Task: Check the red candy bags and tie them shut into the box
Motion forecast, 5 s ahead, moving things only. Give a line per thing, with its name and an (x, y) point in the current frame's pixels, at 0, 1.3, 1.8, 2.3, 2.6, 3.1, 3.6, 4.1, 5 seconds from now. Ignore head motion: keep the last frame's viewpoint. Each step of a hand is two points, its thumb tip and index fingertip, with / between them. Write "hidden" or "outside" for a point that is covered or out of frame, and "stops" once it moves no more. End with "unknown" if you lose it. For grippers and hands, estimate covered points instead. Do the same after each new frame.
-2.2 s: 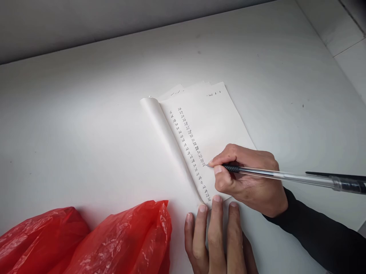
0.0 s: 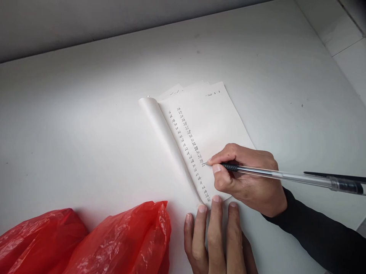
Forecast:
black and clear pen: (276, 174) (311, 156) (336, 170) (340, 219) stops
larger red plastic candy bag: (125, 244) (125, 244) (125, 244) (153, 196) (171, 210) (180, 216) (180, 226) (195, 251) (208, 252)
left hand: (225, 229)/(234, 207) (227, 234)/(238, 213) unknown
right hand: (219, 167)/(213, 170) (250, 158)/(240, 171) (314, 181)/(338, 191) unknown

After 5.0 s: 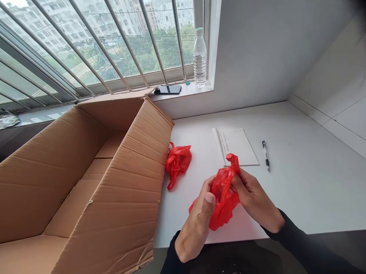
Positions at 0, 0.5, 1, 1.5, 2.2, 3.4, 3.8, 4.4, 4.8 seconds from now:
larger red plastic candy bag: (223, 202) (218, 201) (223, 204) (216, 207) (218, 207) hidden outside (88, 158) (114, 144)
smaller red plastic candy bag: (178, 161) (178, 161) (178, 161) (178, 161) (178, 161) (178, 161) (178, 161) (178, 161) (188, 158)
left hand: (219, 193)/(226, 176) (215, 188)/(220, 190) (211, 184)/(217, 202) (213, 197)/(214, 193) (189, 211)/(191, 191) unknown
right hand: (228, 173)/(228, 186) (219, 187)/(220, 202) (224, 180)/(223, 173) (221, 177)/(208, 178) (235, 175)/(236, 181) (101, 232)/(94, 200) (107, 230)/(112, 203) (172, 185)/(167, 175) (187, 163)/(187, 152)

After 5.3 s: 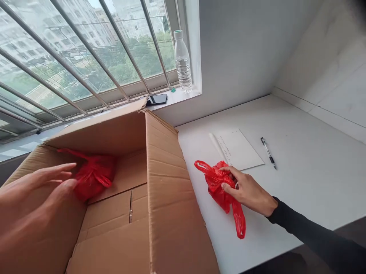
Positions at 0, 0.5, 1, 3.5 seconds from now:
smaller red plastic candy bag: (222, 186) (272, 223) (270, 219) (112, 175)
right hand: (223, 184)/(219, 173) (285, 230)/(270, 206) (251, 179)/(246, 178) unknown

